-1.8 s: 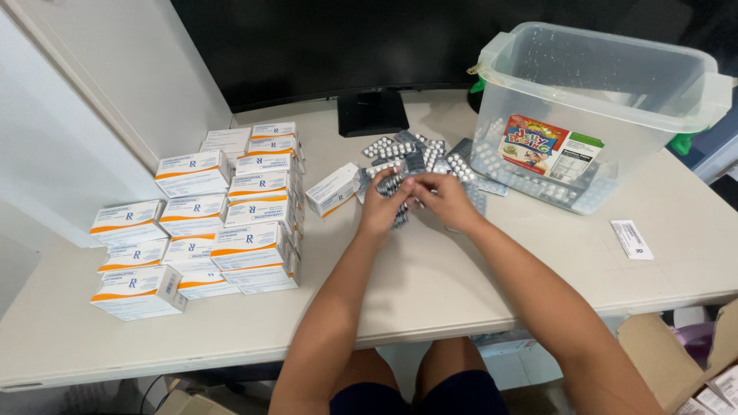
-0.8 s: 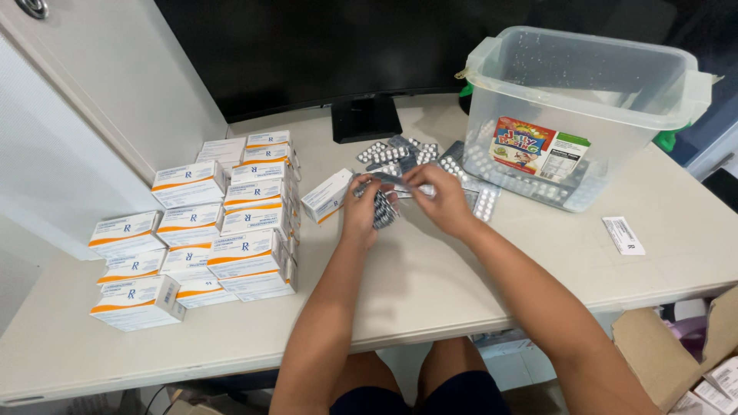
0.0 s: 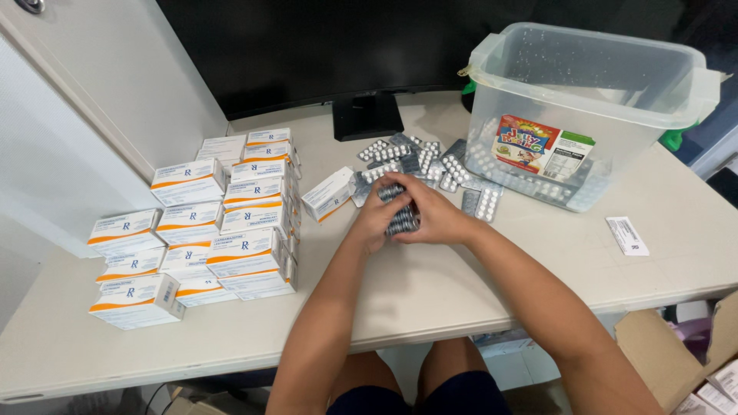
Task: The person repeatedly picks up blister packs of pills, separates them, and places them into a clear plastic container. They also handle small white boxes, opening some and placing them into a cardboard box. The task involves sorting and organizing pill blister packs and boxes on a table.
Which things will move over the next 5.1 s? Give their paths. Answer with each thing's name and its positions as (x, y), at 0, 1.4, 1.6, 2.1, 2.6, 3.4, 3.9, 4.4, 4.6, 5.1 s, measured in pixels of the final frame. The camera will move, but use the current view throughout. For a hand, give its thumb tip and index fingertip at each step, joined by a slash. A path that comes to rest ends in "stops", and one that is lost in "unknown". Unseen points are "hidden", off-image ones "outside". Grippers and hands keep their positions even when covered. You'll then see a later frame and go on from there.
stack of blister packs: (399, 210) (381, 188) (381, 188) (383, 187) (381, 188) (383, 187) (380, 188) (403, 205) stops
left hand: (408, 195)/(398, 178) (395, 181)/(395, 172) (397, 182)/(394, 172) (399, 181)/(397, 173) (397, 180)/(393, 173) (396, 180)/(390, 174) (390, 177)/(385, 171) (417, 199)/(417, 191) (417, 194)/(417, 185) (421, 200)/(419, 183)
right hand: (396, 242)/(385, 173) (406, 197)/(401, 184) (406, 196)/(401, 185) (398, 206)/(404, 186) (402, 201)/(401, 184) (392, 216)/(401, 180) (396, 230)/(392, 181) (399, 238)/(390, 167) stops

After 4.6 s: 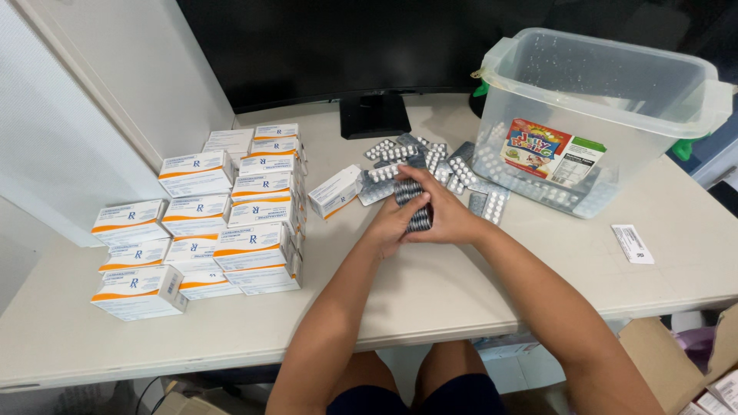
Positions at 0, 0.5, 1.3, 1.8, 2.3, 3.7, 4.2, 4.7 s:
stack of blister packs: (414, 205) (415, 207) (508, 251) (530, 239) (511, 222) (494, 215) (418, 194) (410, 194)
left hand: (425, 195)/(425, 185) (429, 200)/(427, 184) (522, 247)/(518, 236) (550, 231)/(548, 223) (516, 211)/(519, 205) (504, 207)/(489, 192) (429, 188)/(414, 177) (426, 190)/(415, 179)
right hand: (406, 241)/(400, 167) (410, 241)/(403, 167) (508, 296)/(516, 210) (567, 224)/(530, 210) (527, 226)/(527, 205) (513, 233)/(514, 220) (447, 190)/(443, 187) (430, 210)/(430, 202)

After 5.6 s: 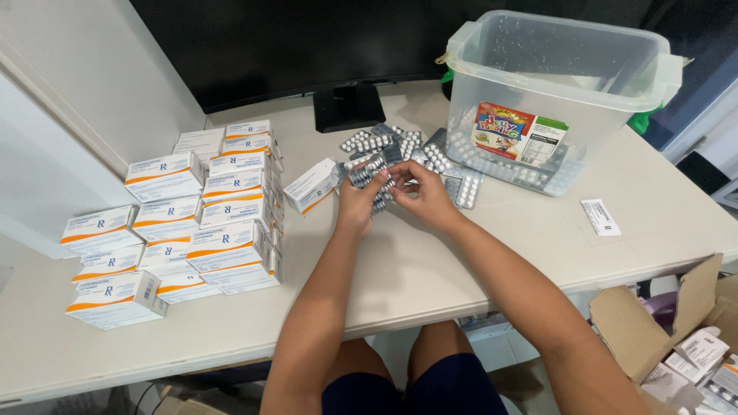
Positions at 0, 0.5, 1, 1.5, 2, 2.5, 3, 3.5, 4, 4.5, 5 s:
stack of blister packs: (372, 181) (373, 180) (375, 177) (374, 179) (397, 172) (392, 188) (397, 176) (390, 189) stops
white and orange medicine box: (312, 186) (312, 186) (312, 186) (312, 186) (312, 186) (352, 166) (361, 176) (364, 184) (362, 188) stops
left hand: (384, 172)/(377, 161) (382, 169)/(376, 162) (381, 167)/(375, 160) (378, 167)/(374, 163) (387, 184)/(355, 156) (349, 182)/(343, 151) (363, 190)/(366, 159) (370, 189)/(366, 169) (359, 174)/(359, 167) (370, 178)/(363, 171) (360, 175)/(366, 175)
right hand: (390, 193)/(389, 173) (382, 201)/(386, 170) (379, 210)/(387, 167) (375, 211)/(383, 167) (400, 182)/(404, 169) (401, 190)/(385, 188) (408, 178)/(397, 172) (398, 190)/(392, 173) (395, 193)/(376, 181) stops

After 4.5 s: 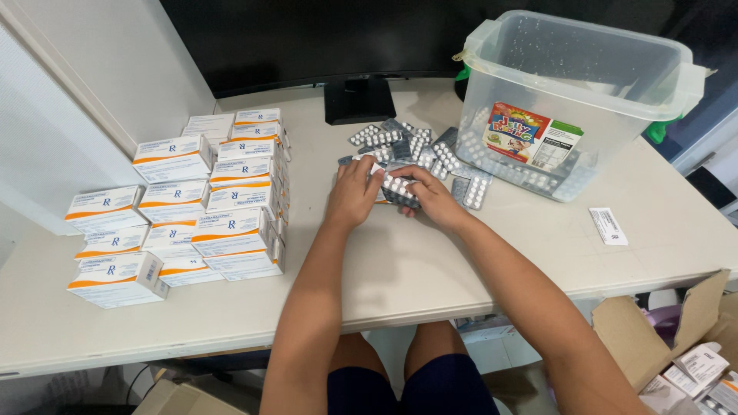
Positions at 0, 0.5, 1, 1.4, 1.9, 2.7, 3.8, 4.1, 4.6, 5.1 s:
stack of blister packs: (399, 190) (397, 188) (394, 187) (418, 170) (389, 161) hidden hidden hidden hidden hidden
white and orange medicine box: (371, 184) (369, 185) (372, 187) (404, 191) (388, 177) (410, 182) (358, 171) (181, 164) (154, 194) (155, 184)
left hand: (380, 173)/(374, 167) (370, 170)/(376, 170) (378, 173)/(379, 176) (396, 173)/(402, 176) (367, 160)/(378, 156) (407, 177)/(404, 160) (352, 170)/(336, 142) (162, 154)/(165, 141) (179, 213)/(167, 177) (327, 172)/(325, 147)
right hand: (409, 185)/(391, 178) (408, 187)/(389, 177) (405, 188)/(392, 176) (439, 156)/(423, 145) (414, 169)/(405, 153) (428, 163)/(429, 156) (404, 177)/(410, 140) (396, 186)/(395, 153) (395, 192)/(392, 163) (423, 177)/(420, 165)

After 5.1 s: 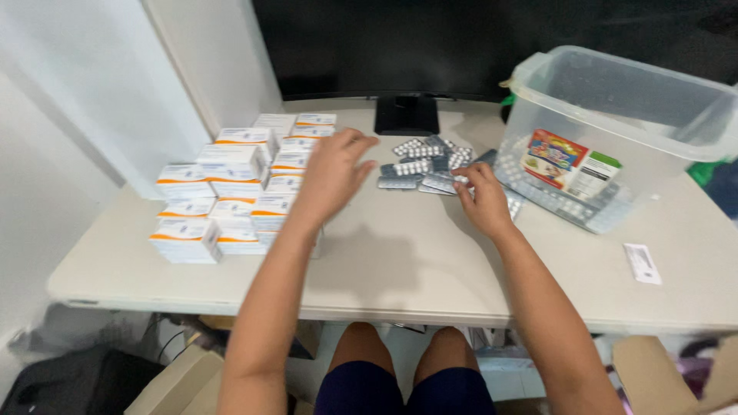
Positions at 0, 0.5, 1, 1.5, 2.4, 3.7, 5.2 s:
clear plastic container: (605, 141) (605, 141) (595, 143) (597, 163) (604, 170) (600, 133) (600, 133)
loose bunch of blister packs: hidden hidden (549, 160) (549, 160) (521, 170) (552, 33) (458, 211)
left hand: (371, 166)/(373, 145) (514, 173)/(510, 146) (536, 223)/(550, 210) (540, 241)/(557, 232) (548, 248)/(562, 241) (546, 125)/(504, 88) outside
right hand: (457, 185)/(455, 173) (564, 145)/(587, 118) (563, 238)/(575, 206) (534, 216)/(552, 155) (522, 202)/(532, 163) (549, 36)/outside outside

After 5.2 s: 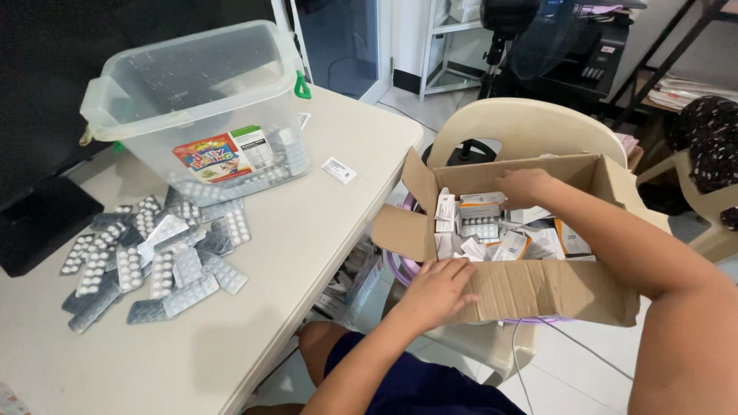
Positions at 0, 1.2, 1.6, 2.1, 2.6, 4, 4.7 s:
white and orange medicine box: hidden (110, 314) (118, 313) (90, 300) (90, 303) (81, 304) (93, 296)
folded white leaflet: (338, 171) (338, 171) (338, 171) (285, 200) (215, 237) (101, 288) (95, 283)
left hand: (475, 298)/(471, 263) (157, 305)/(114, 274) (135, 309)/(104, 287) (127, 302)/(66, 287) (134, 304)/(55, 293) (90, 314)/(79, 300) (116, 306)/(64, 296)
right hand: (505, 209)/(498, 187) (66, 322)/(57, 311) (77, 327)/(46, 307) (291, 181)/(299, 159) (229, 241)/(219, 235) (120, 297)/(123, 271) (110, 276)/(104, 251)

